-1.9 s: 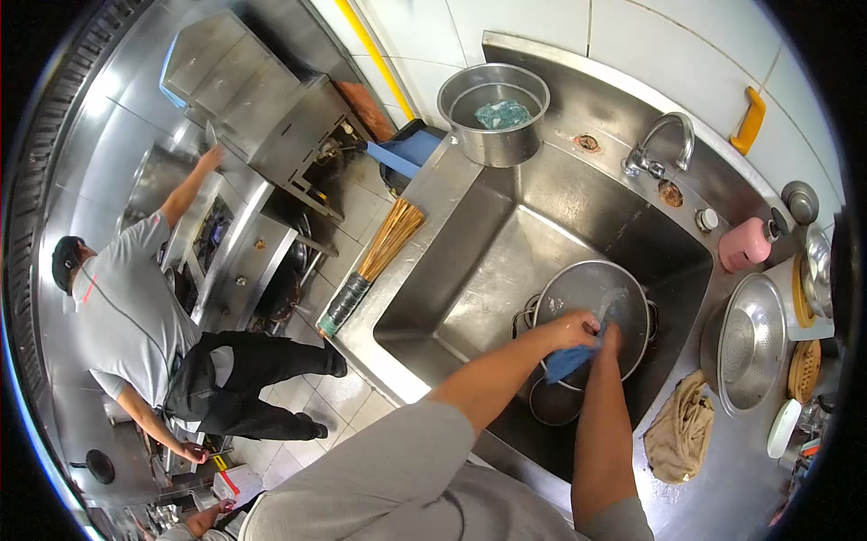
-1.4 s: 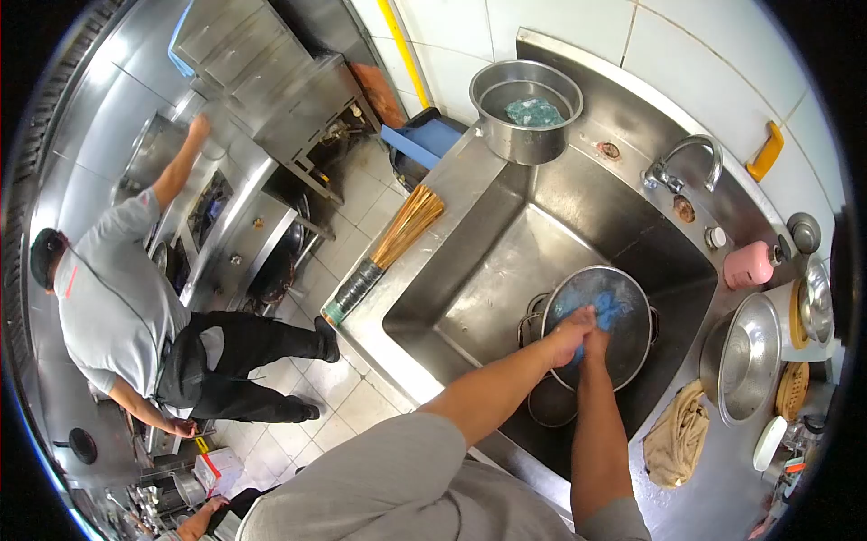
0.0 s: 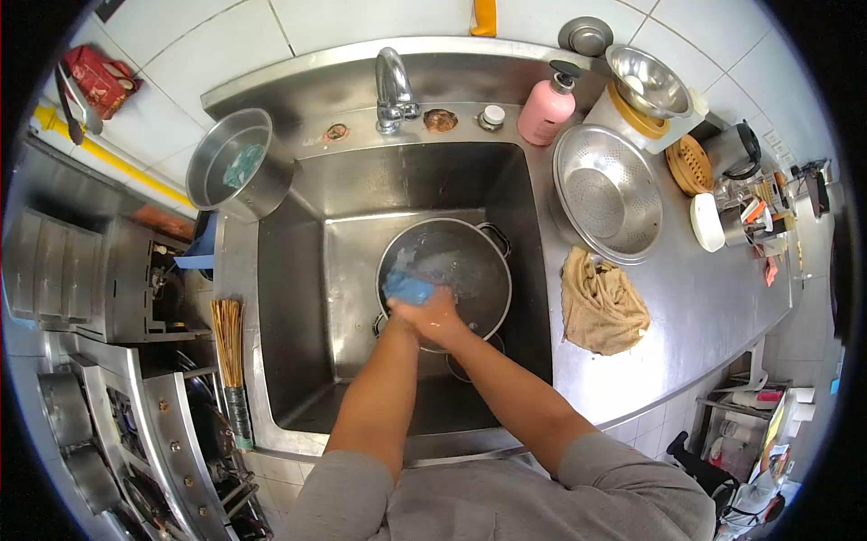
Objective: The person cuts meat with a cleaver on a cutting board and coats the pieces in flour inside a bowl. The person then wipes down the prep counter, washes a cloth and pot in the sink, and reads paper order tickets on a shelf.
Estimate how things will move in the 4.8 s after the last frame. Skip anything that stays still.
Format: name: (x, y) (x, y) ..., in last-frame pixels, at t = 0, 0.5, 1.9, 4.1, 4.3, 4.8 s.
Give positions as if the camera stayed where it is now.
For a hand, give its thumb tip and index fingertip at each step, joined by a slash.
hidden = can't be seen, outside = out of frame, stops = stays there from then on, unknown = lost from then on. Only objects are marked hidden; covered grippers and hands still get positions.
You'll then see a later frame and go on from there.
blue cloth: (408, 288) (430, 279) (414, 293) (423, 288) (453, 318) (444, 283)
left hand: (415, 267)/(428, 267) (411, 278)/(406, 279) (395, 267)/(420, 270) (447, 270)/(426, 249) (455, 293)/(471, 302) (430, 271)/(449, 279)
right hand: (394, 297)/(402, 284) (452, 253)/(458, 265) (403, 286)/(400, 286) (480, 264)/(450, 252) (453, 294)/(460, 285) (453, 282)/(473, 274)

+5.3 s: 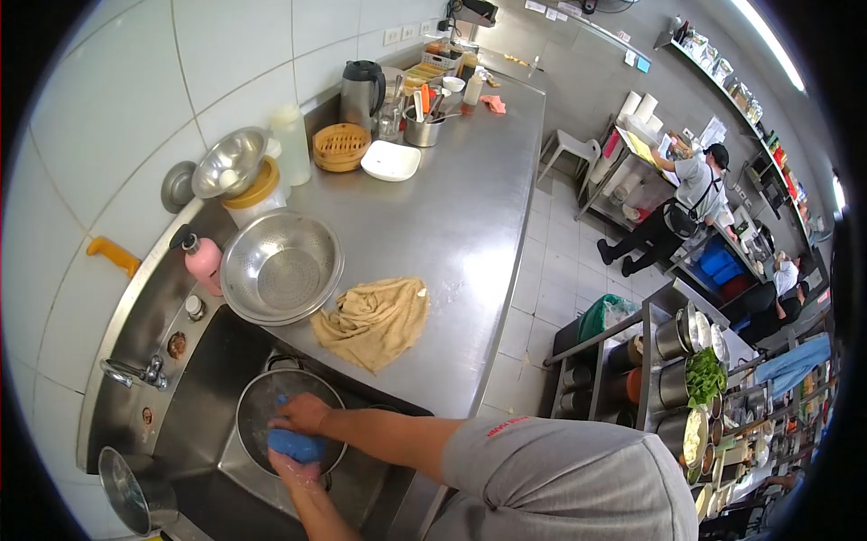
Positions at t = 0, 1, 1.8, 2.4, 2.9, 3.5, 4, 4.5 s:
blue cloth: (294, 444) (272, 432) (291, 423) (214, 454) (259, 470) (281, 500) (338, 531) hidden
left hand: (268, 429)/(281, 413) (270, 435)/(285, 425) (313, 439)/(306, 439) (249, 477)/(208, 469) (246, 472)/(233, 449) (271, 496)/(273, 465) (342, 526)/(340, 514) (354, 498)/(340, 489)
right hand: (277, 427)/(281, 417) (283, 437)/(281, 421) (312, 427)/(297, 409) (224, 460)/(209, 440) (286, 499)/(249, 453) (335, 517)/(271, 500) (337, 538)/outside (344, 497)/(335, 494)

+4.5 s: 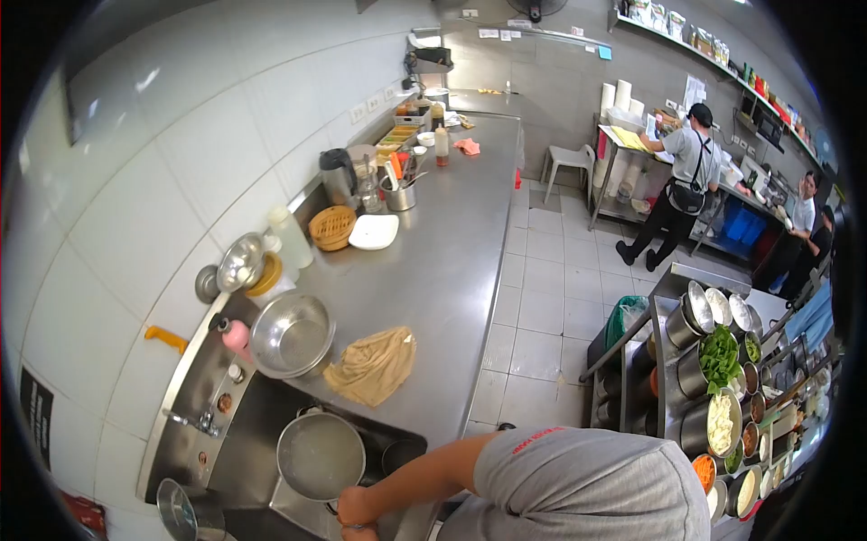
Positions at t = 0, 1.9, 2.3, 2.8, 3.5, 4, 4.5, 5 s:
blue cloth: hidden (705, 244) (707, 246) (714, 255) (761, 292) (797, 340) (785, 276) (801, 255)
left hand: (369, 514)/(359, 508) (635, 194)/(635, 193) (694, 214)/(699, 216) (714, 224)/(718, 227) (733, 228)/(734, 230) (755, 235)/(757, 237) (767, 244)/(768, 247) (798, 248)/(797, 253)
right hand: (360, 513)/(353, 511) (706, 251)/(715, 248) (712, 253)/(716, 252) (713, 257)/(723, 262) (760, 290)/(765, 296) (794, 337)/(798, 343) (785, 277)/(787, 281) (799, 251)/(802, 257)

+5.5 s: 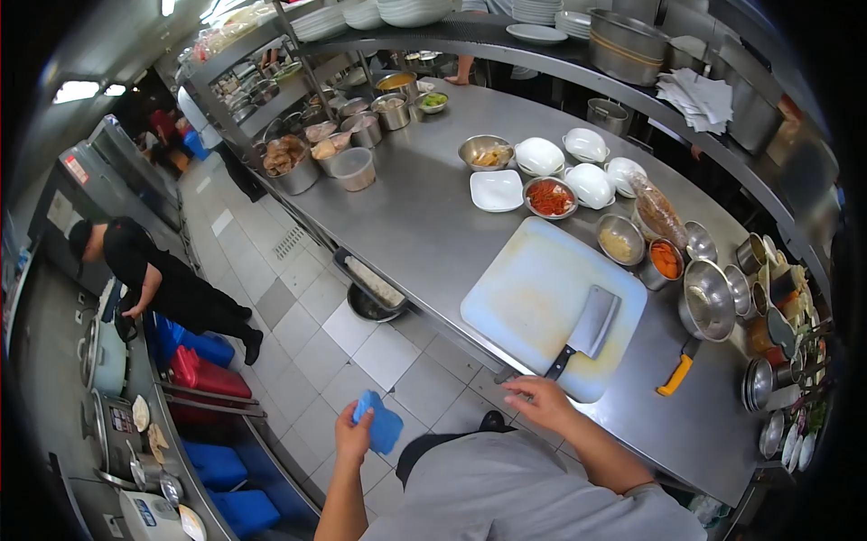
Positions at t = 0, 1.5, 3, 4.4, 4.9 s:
blue cloth: (378, 422) (492, 243) (423, 249) hidden hidden
left hand: (373, 405)/(366, 398) (506, 227)/(514, 214) (488, 279)/(492, 253) unknown
right hand: (505, 399)/(503, 386) (503, 320)/(517, 313) (612, 419)/(620, 416) (701, 450)/(710, 445) (701, 450)/(709, 445)

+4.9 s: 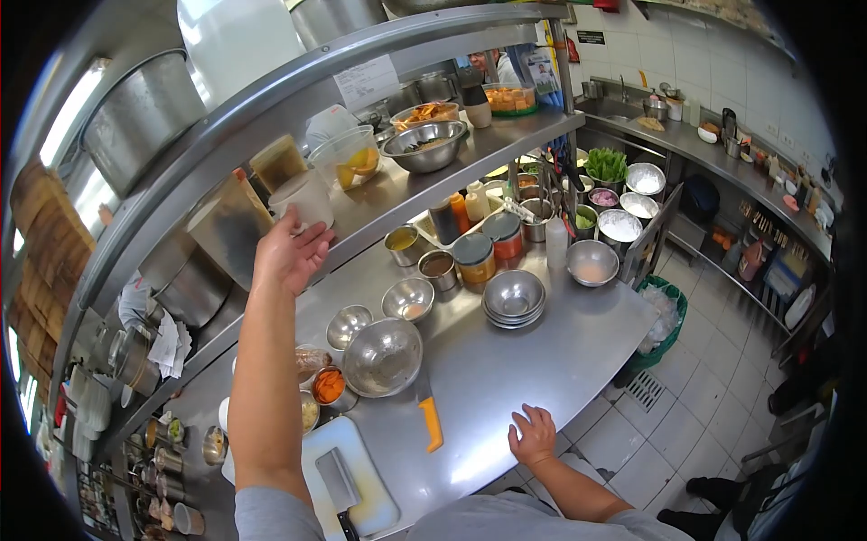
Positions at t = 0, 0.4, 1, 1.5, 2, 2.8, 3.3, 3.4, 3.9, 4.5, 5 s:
left hand: (293, 203)/(301, 218) (349, 244)/(317, 226) (369, 123)/(350, 128) (360, 137)/(351, 151) (360, 143)/(351, 155) (345, 327)/(342, 301) (170, 374)/(161, 358) (172, 376)/(165, 363) (129, 351)/(121, 342) (151, 360)/(135, 343) (159, 369)/(140, 340)
right hand: (514, 425)/(516, 412) (514, 424)/(516, 412) (517, 423)/(518, 412) (516, 423)/(517, 413) (515, 424)/(515, 413) (510, 426)/(510, 416) (430, 414)/(428, 402) (341, 421)/(333, 412) (166, 360)/(157, 353) (172, 362)/(172, 357) (174, 362)/(175, 357)

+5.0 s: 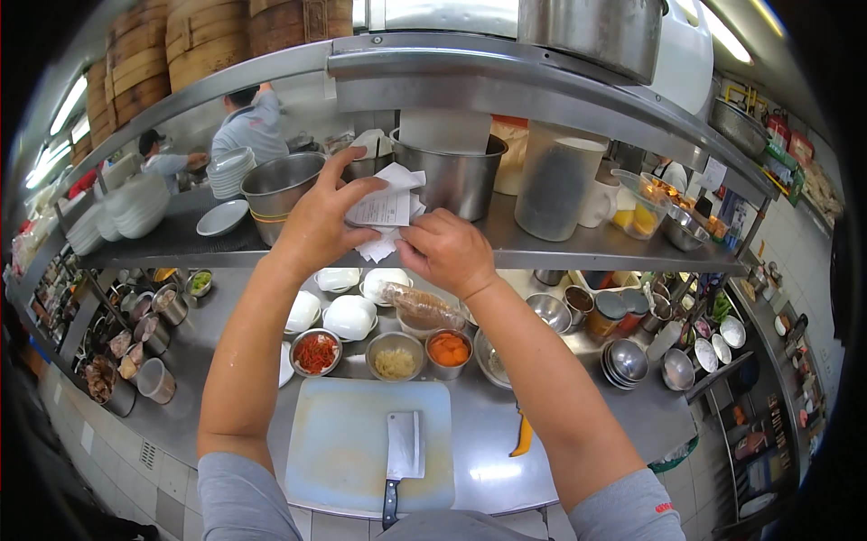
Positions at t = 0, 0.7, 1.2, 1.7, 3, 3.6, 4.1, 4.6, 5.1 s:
left hand: (372, 235)/(382, 183) (361, 200)/(369, 175) (376, 232)/(384, 214) (381, 202)/(367, 201) (372, 190)/(366, 185) (362, 195)/(372, 190) (379, 227)/(380, 208) (362, 215)/(364, 211) (366, 239)/(367, 189)
right hand: (403, 242)/(411, 238) (407, 243)/(399, 205) (410, 234)/(409, 218) (415, 231)/(417, 201) (409, 239)/(393, 214) (409, 237)/(394, 216) (405, 236)/(396, 204) (400, 233)/(396, 191) (408, 238)/(398, 221)

